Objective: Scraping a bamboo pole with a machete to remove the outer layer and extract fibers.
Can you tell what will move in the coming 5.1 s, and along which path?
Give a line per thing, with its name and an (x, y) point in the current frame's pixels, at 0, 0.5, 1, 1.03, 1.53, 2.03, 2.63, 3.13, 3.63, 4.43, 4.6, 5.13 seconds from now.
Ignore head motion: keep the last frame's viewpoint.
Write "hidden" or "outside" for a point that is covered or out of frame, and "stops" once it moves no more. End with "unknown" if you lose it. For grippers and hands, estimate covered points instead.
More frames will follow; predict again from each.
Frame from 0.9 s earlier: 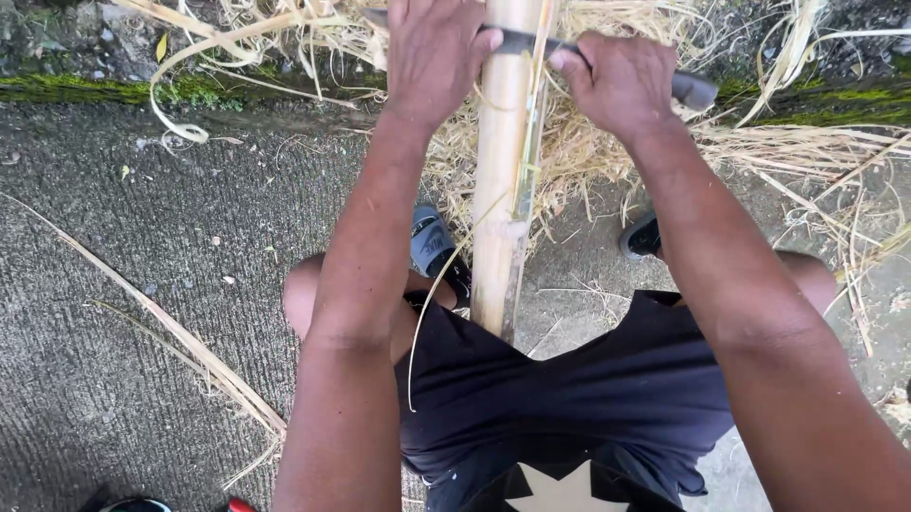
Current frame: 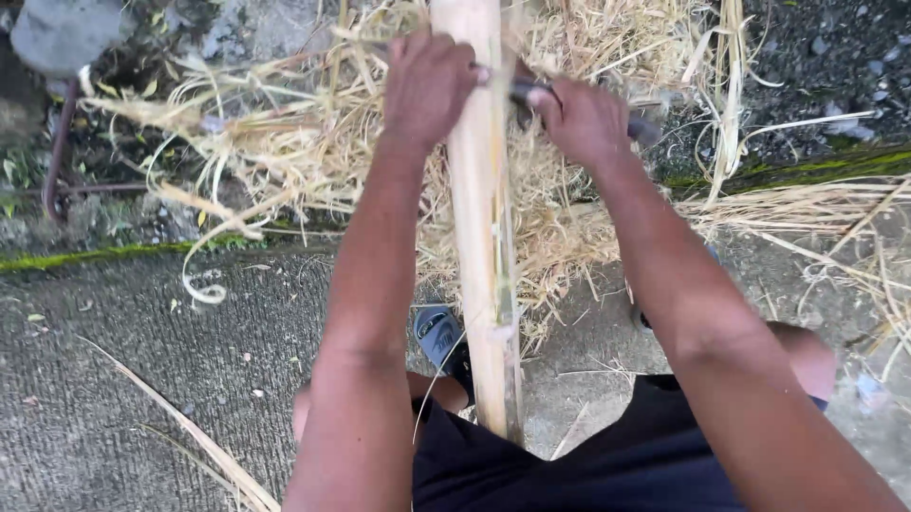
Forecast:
machete with dark handle: (512, 87) (500, 84) (488, 81) (492, 91) (502, 241) (506, 320) (515, 255) (502, 159) (487, 47) (491, 217) (500, 264) (506, 115)

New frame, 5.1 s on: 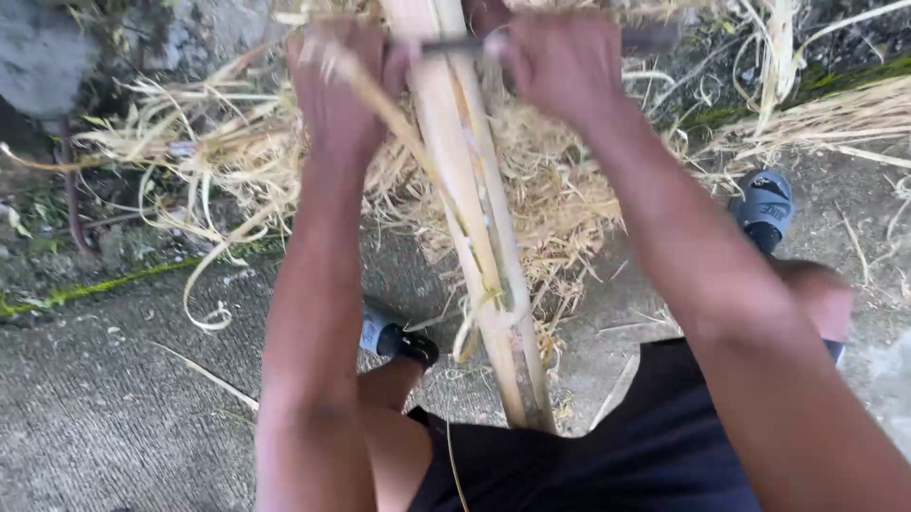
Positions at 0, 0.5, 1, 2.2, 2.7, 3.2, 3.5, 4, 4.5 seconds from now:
machete with dark handle: (474, 46) (464, 45) (451, 44) hidden (443, 21) (486, 117) (526, 265) (470, 57) (472, 70)

